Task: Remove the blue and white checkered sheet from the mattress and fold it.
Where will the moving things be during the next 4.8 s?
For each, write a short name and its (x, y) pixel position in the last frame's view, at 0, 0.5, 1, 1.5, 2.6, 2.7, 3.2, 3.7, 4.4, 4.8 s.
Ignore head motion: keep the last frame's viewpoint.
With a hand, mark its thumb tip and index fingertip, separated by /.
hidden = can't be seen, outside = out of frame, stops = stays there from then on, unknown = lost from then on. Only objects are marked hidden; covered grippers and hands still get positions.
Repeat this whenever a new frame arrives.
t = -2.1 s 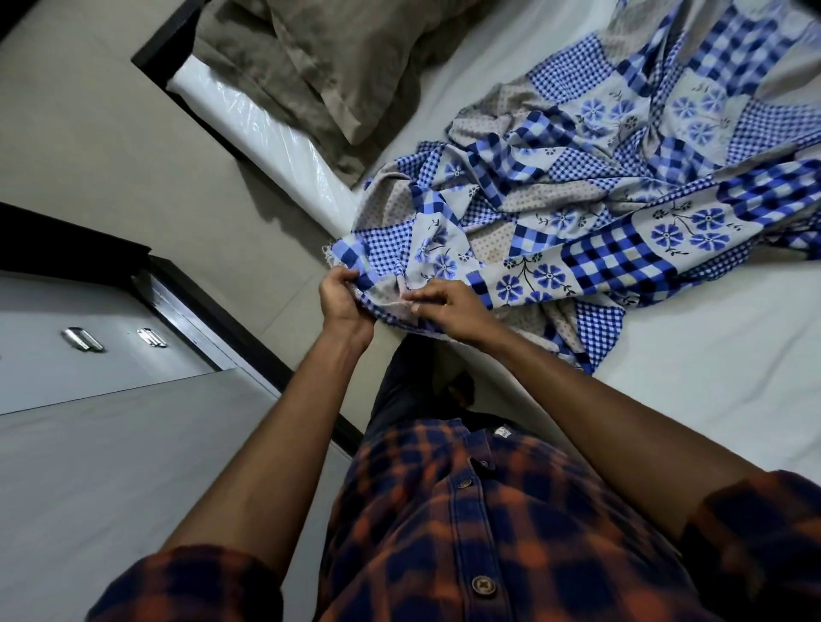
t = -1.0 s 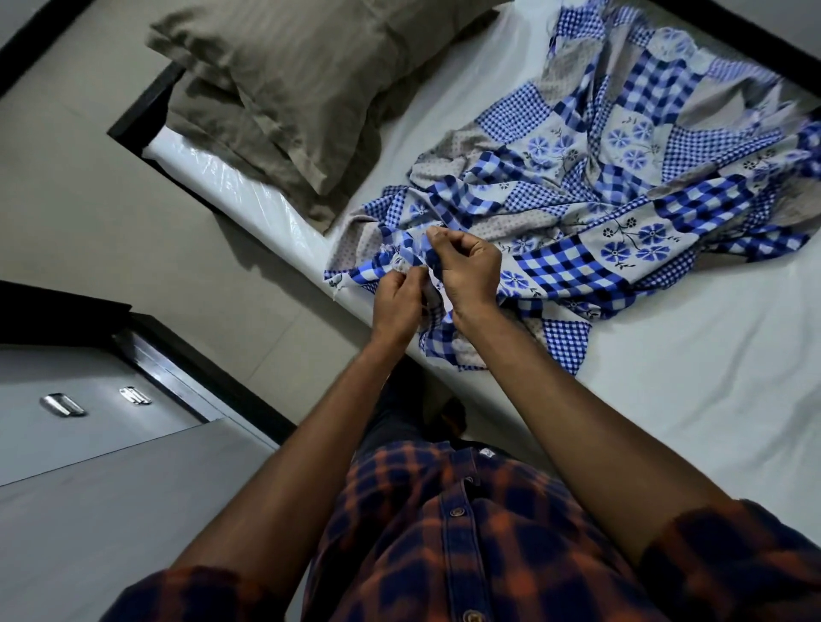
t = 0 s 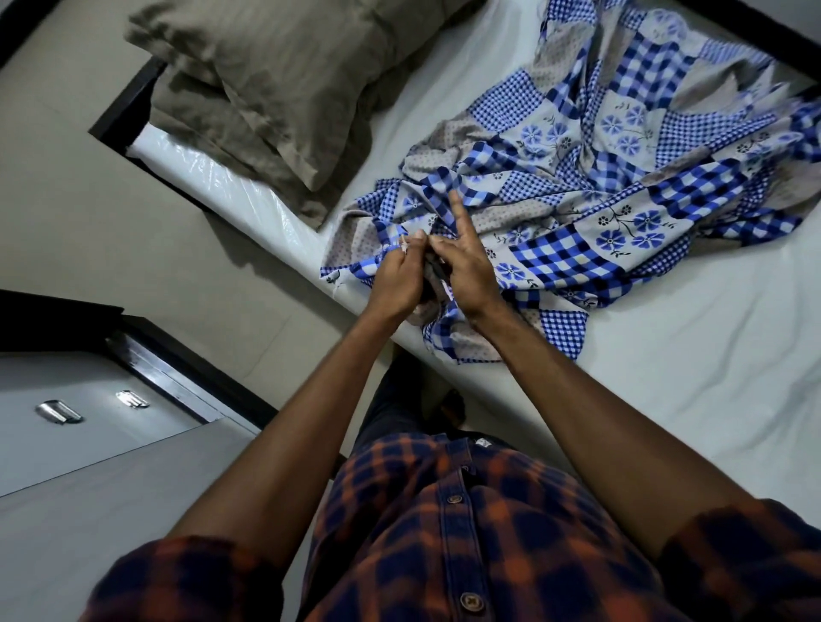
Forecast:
blue and white checkered sheet: (577, 180) (617, 187) (655, 200) (650, 212) (540, 197) (493, 209) (457, 211) (511, 213) outside outside
left hand: (421, 223)/(438, 276) (436, 191)/(429, 236) (478, 136)/(493, 171) (501, 24)/(509, 60) (229, 173)/(233, 183) (177, 216)/(179, 220) (246, 262)/(241, 288) (332, 281)/(332, 299) outside outside
right hand: (436, 243)/(453, 197) (464, 262)/(483, 247) (532, 250)/(539, 257) (635, 292)/(635, 305) (534, 396)/(538, 390) (494, 380)/(490, 378) (491, 362)/(483, 348) (541, 485)/(532, 457) outside outside

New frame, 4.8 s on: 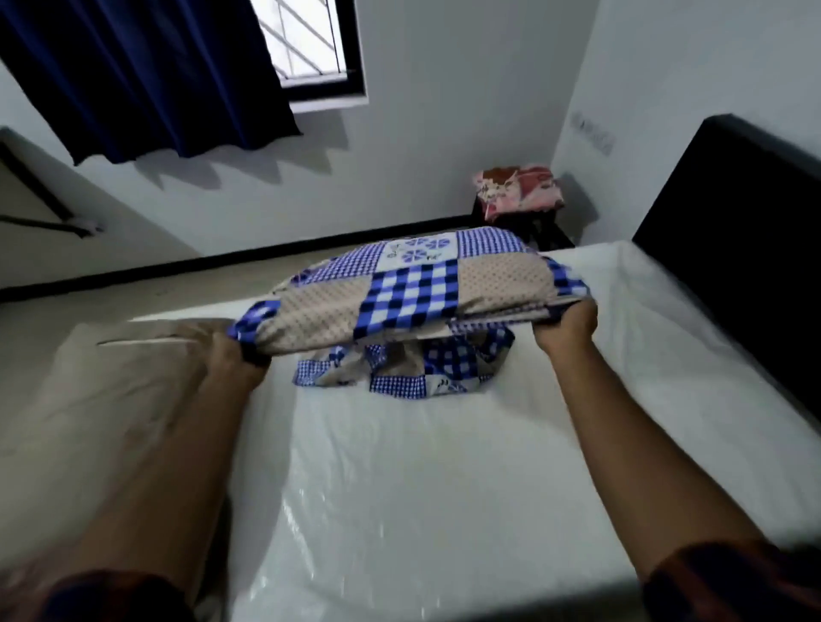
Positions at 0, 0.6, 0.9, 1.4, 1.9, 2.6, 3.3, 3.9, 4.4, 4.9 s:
blue and white checkered sheet: (410, 301) (383, 428) (370, 439) (356, 451) (357, 450) (351, 460) (342, 477) (318, 476) (314, 469) (329, 455)
left hand: (255, 312)/(259, 308) (249, 548)/(240, 556) (208, 607)/(199, 614) (280, 593)/(274, 587) (273, 604)/(253, 617) (236, 585)/(221, 593) outside/(174, 588) (56, 534)/(56, 519) (297, 617)/outside outside
right hand: (567, 289)/(550, 274) (521, 578)/(515, 544) outside/(521, 602) (281, 571)/(282, 591) (309, 548)/(317, 580) (289, 541)/(280, 569) (425, 524)/(409, 517) (522, 564)/(518, 547) outside (375, 590)/(371, 580)

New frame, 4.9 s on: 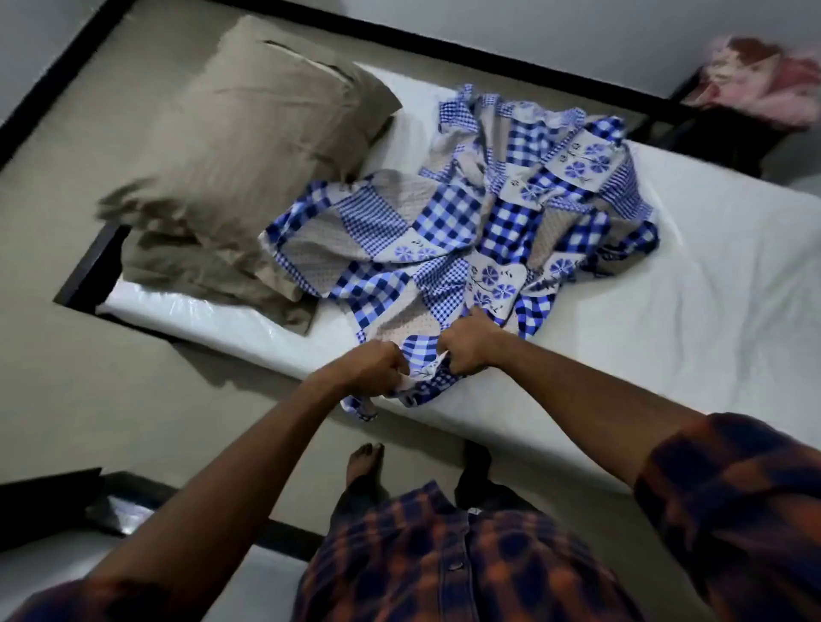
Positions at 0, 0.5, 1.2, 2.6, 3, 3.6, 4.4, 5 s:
blue and white checkered sheet: (468, 237) (488, 250) (466, 260) (486, 240) (499, 237) (489, 258) (558, 223) (544, 260)
left hand: (387, 381)/(397, 388) (321, 366)/(297, 344) (231, 366)/(227, 364) (447, 346)/(446, 345) (501, 375)/(478, 333) (344, 337)/(334, 327) (487, 189)/(489, 170) (479, 351)/(494, 334)
right hand: (453, 361)/(448, 355) (492, 344)/(502, 342) (536, 332)/(535, 315) (533, 337)/(509, 322) (518, 337)/(517, 339) (620, 364)/(617, 358) outside (716, 364)/(708, 362)

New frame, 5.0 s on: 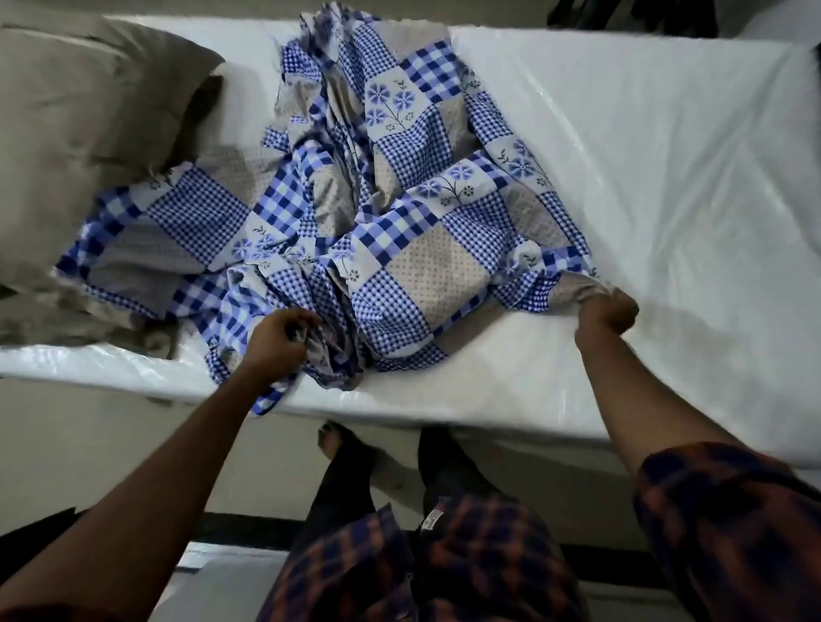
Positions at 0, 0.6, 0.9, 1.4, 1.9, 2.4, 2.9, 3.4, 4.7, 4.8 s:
blue and white checkered sheet: (366, 224) (294, 212) (257, 219) (221, 241) (225, 251) (219, 257) (235, 257) (224, 260) stops
left hand: (299, 352)/(319, 326) (281, 351)/(278, 313) (245, 363)/(245, 343) (241, 409)/(218, 388) (144, 396)/(164, 405) (223, 395)/(232, 410) (225, 401)/(224, 409) (230, 377)/(265, 399) (242, 395)/(205, 364) (244, 398)/(236, 356)
right hand: (599, 294)/(597, 291) (324, 293)/(294, 277) (273, 307)/(254, 294) (247, 380)/(233, 386) (248, 385)/(243, 390) (251, 418)/(256, 422) (306, 358)/(293, 333) (269, 391)/(238, 338) (259, 372)/(275, 351) (258, 376)/(276, 355)

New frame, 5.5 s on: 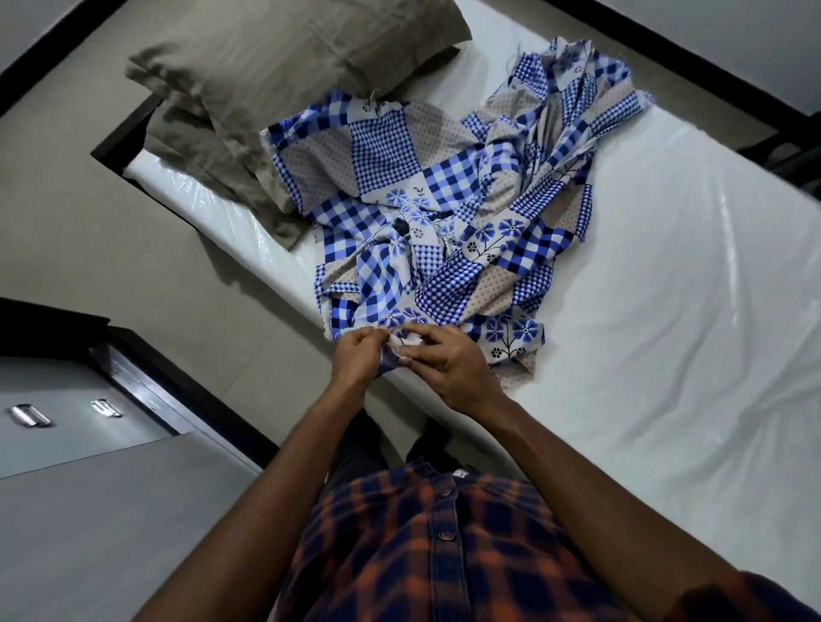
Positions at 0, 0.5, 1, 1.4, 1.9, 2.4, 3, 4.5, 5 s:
blue and white checkered sheet: (443, 205) (444, 206) (442, 211) (442, 211) (438, 212) (441, 215) (475, 200) hidden hidden
left hand: (385, 330)/(395, 340) (369, 342)/(371, 322) (394, 354)/(380, 355) (387, 357)/(378, 357) (375, 351)/(377, 343) (385, 339)/(401, 328) (399, 255)/(433, 261) unknown
right hand: (403, 357)/(397, 345) (425, 310)/(427, 322) (409, 313)/(411, 315) (382, 332)/(387, 333) (384, 344)/(383, 333) (411, 375)/(412, 334) (454, 279)/(465, 268) unknown

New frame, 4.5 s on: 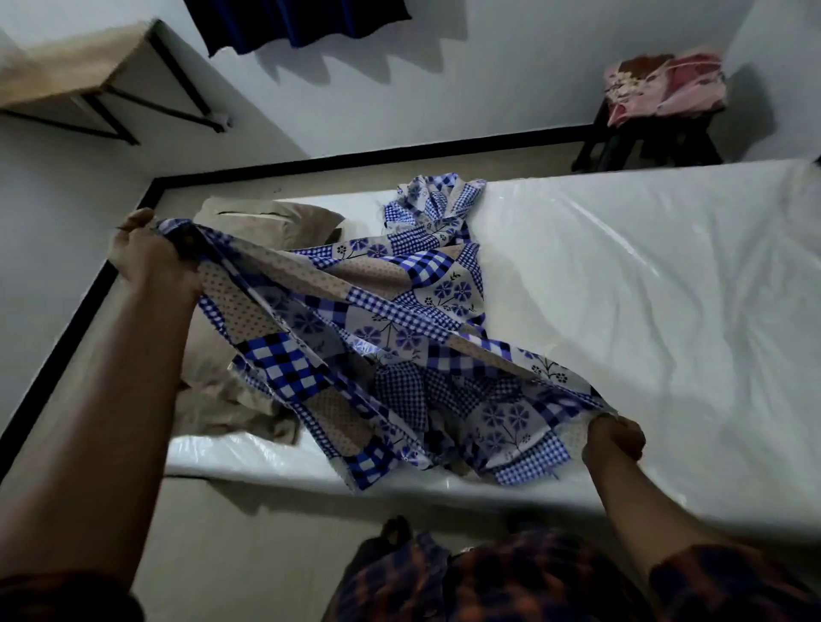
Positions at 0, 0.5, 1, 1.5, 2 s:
blue and white checkered sheet: hidden hidden (325, 322) (315, 269) (341, 291)

